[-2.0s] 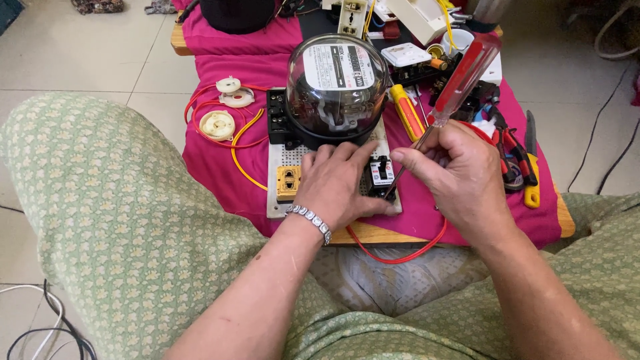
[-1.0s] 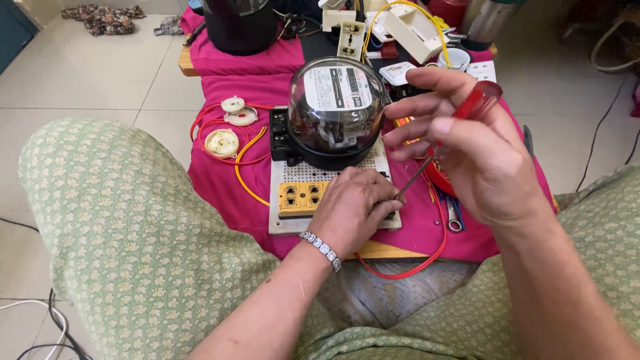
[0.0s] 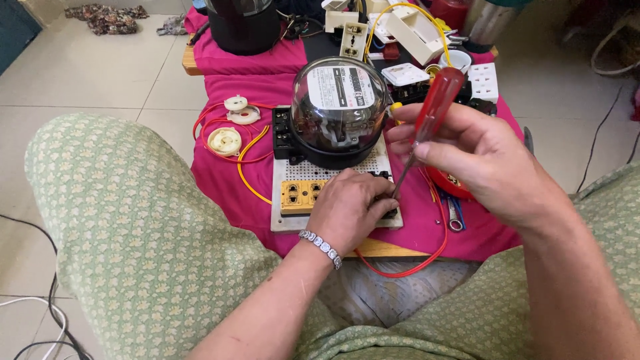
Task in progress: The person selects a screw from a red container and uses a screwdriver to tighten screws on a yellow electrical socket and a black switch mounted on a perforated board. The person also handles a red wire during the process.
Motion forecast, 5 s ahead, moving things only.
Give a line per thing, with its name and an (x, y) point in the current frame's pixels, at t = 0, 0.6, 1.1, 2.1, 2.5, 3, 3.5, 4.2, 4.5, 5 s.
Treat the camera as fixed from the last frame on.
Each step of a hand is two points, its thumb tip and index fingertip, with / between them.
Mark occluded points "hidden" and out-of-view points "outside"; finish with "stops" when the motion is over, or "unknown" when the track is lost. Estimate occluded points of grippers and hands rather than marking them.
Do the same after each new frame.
red-handled screwdriver: (422, 135) (420, 133) (410, 137) (414, 137) (409, 134) (415, 134) (420, 148) (433, 132) (433, 135) (428, 141)
black switch with white label: (386, 193) (387, 193) (398, 198) (408, 226) (407, 228) (405, 224) (409, 206) (384, 194) stops
left hand: (390, 204)/(390, 194) (388, 203)/(390, 196) (387, 203)/(393, 200) (388, 206)/(387, 200) (386, 207)/(382, 206) (392, 246)/(391, 174) (411, 219)/(394, 181) (384, 224)/(377, 169) (374, 228)/(382, 169) (378, 221)/(379, 168)
right hand: (424, 152)/(400, 116) (425, 150)/(409, 97) (412, 159)/(394, 120) (402, 157)/(406, 132) (423, 119)/(405, 80) (433, 117)/(417, 80) (422, 135)/(403, 93) (425, 119)/(440, 87) (426, 126)/(433, 86) (426, 144)/(423, 114)

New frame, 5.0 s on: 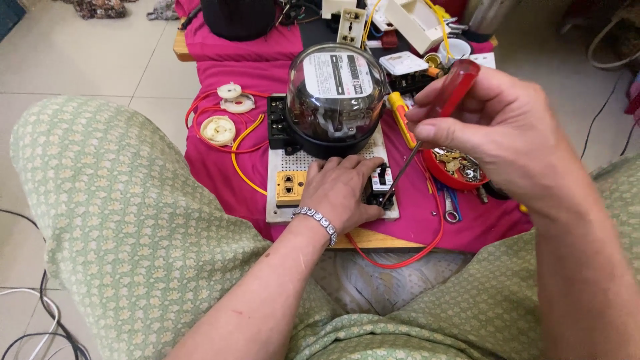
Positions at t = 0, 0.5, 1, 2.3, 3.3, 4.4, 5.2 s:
red-handled screwdriver: (428, 130) (414, 123) (409, 127) (410, 121) (406, 123) (402, 125) (408, 128)
right hand: (426, 133)/(423, 102) (399, 119)/(404, 71) (383, 75)/(350, 56) (391, 57)/(355, 37) (384, 44)/(351, 36) (375, 87)/(333, 77) (394, 86)/(389, 39)

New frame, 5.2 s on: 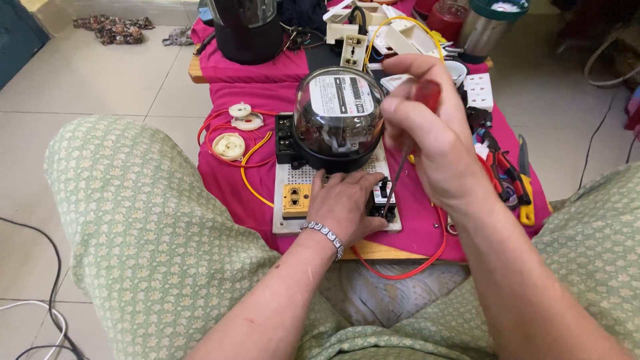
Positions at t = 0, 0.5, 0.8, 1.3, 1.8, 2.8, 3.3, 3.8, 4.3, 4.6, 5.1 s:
red-handled screwdriver: (408, 145) (404, 151) (409, 183) (402, 147) (406, 143) (394, 144) (416, 147) (414, 143) (428, 142) (426, 146) (427, 139)
right hand: (394, 107)/(389, 65) (389, 64)/(361, 70) (446, 61)/(433, 55) (378, 93)/(345, 102) (392, 87)/(381, 66) (375, 104)/(343, 84) (409, 68)/(412, 70) (400, 93)/(410, 98) (423, 91)/(428, 90) (425, 152)/(414, 120) (419, 132)/(442, 86)

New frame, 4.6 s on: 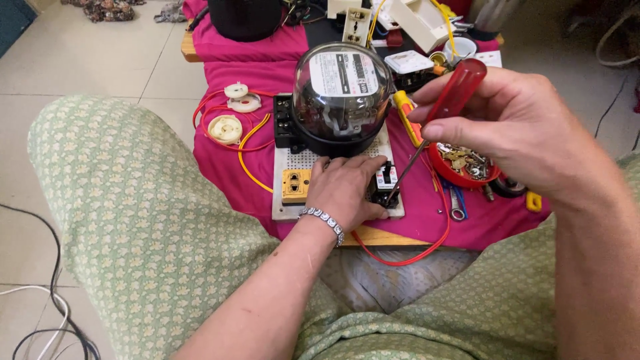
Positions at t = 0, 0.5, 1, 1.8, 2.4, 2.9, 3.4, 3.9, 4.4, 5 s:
red-handled screwdriver: (433, 128) (435, 120) (433, 127) (412, 130) (423, 121) (418, 147) (409, 153) (416, 118) (441, 120) (412, 123)
right hand: (432, 134)/(421, 99) (427, 113)/(453, 62) (432, 81)/(446, 72) (419, 35)/(405, 50) (434, 42)/(423, 64) (442, 17)/(413, 52) (419, 36)/(420, 62) (392, 76)/(405, 62) (449, 28)/(410, 54) (394, 67)/(390, 74)

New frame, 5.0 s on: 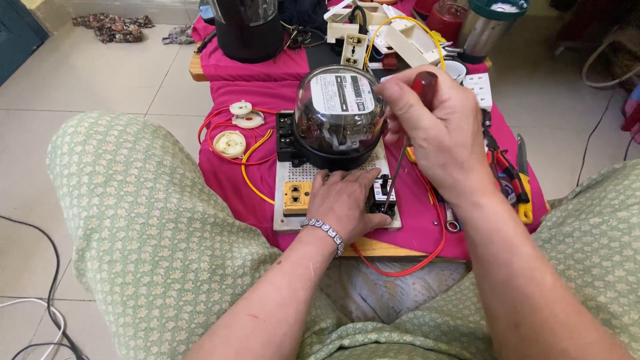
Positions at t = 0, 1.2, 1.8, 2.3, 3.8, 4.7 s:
red-handled screwdriver: (406, 140) (421, 144) (403, 148) (413, 144) (410, 131) (410, 140)
right hand: (388, 90)/(385, 95) (417, 60)/(388, 75) (391, 79)/(396, 90) (394, 86)/(366, 84) (403, 74)/(403, 67) (418, 79)/(390, 63)

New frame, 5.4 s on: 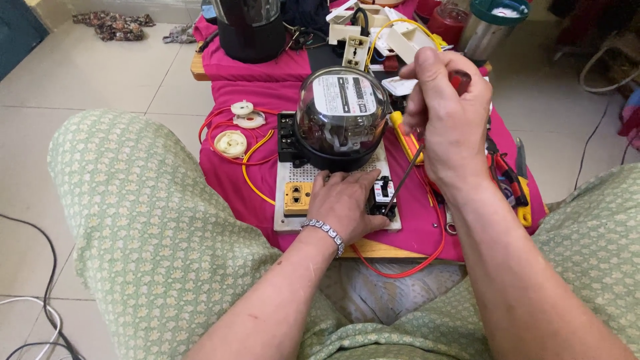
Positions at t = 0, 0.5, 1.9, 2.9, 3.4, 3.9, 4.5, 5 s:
red-handled screwdriver: (421, 146) (410, 138) (409, 134) (410, 140) (403, 141) (418, 144) (433, 146) (430, 108)
right hand: (428, 54)/(408, 74) (430, 62)/(394, 63) (404, 67)/(400, 78) (420, 69)/(389, 72) (411, 93)/(387, 78) (390, 99)/(413, 100) (419, 103)/(420, 81) (401, 74)/(411, 75)

